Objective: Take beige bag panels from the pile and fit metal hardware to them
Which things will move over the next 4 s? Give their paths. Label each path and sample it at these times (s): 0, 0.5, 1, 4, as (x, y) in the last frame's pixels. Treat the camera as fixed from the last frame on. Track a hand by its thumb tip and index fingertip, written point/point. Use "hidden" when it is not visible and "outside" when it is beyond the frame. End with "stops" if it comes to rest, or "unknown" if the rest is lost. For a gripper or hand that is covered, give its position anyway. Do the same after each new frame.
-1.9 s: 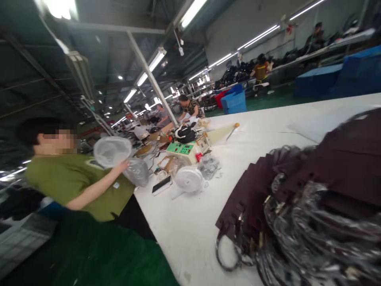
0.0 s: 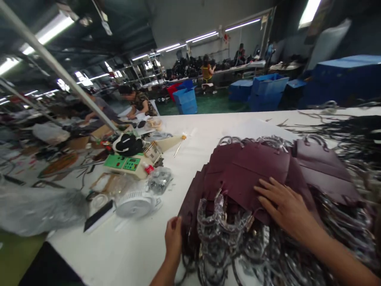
stack of maroon bag panels: (244, 191) (305, 160) stops

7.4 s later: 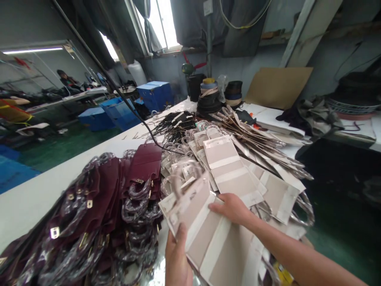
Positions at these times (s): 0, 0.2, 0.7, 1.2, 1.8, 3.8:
stack of beige bag panels with metal fittings: (210, 234) (202, 233) (203, 233) (201, 206) (191, 183) (194, 182)
bundle of beige bag panels with handles: (232, 171) (232, 171) (232, 171) (232, 171) (230, 163) (252, 126)
left hand: (185, 221)/(178, 214) (176, 220)/(176, 216) (174, 217)/(174, 213) (178, 188)/(179, 186) (172, 166)/(164, 163) (215, 198)/(211, 186)

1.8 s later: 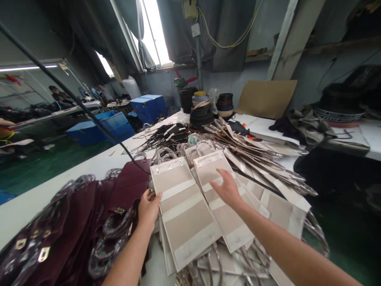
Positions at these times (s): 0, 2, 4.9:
bundle of beige bag panels with handles: (225, 197) (247, 148) hidden
left hand: (159, 194)/(151, 189) (211, 235)/(206, 218) unknown
right hand: (212, 181)/(216, 170) (254, 135)/(248, 134) unknown

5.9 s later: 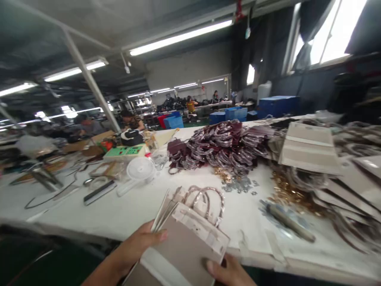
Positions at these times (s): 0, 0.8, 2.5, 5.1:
bundle of beige bag panels with handles: (182, 250) (156, 225) (153, 205) (153, 205)
left hand: (166, 232)/(172, 225) (161, 202)/(154, 193) (209, 219)/(211, 214) (216, 221)/(219, 215)
right hand: (207, 263)/(193, 256) (180, 190)/(186, 189) (236, 263)/(237, 261) (244, 281)/(239, 272)

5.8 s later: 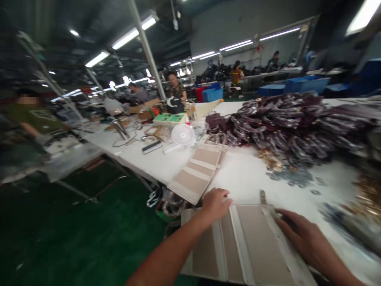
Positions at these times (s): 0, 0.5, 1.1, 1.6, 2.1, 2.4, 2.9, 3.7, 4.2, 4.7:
beige bag panel with strap tab: (244, 242) (228, 223) (249, 243) (245, 233) (242, 225) (240, 224) (236, 220) stops
left hand: (234, 203)/(233, 195) (209, 200)/(208, 198) (227, 216)/(223, 208) (239, 205)/(234, 204) (260, 218)/(262, 210) (268, 221)/(270, 207) (266, 217)/(270, 206) (266, 219)/(270, 206) (269, 222)/(271, 207) (271, 226)/(273, 209)

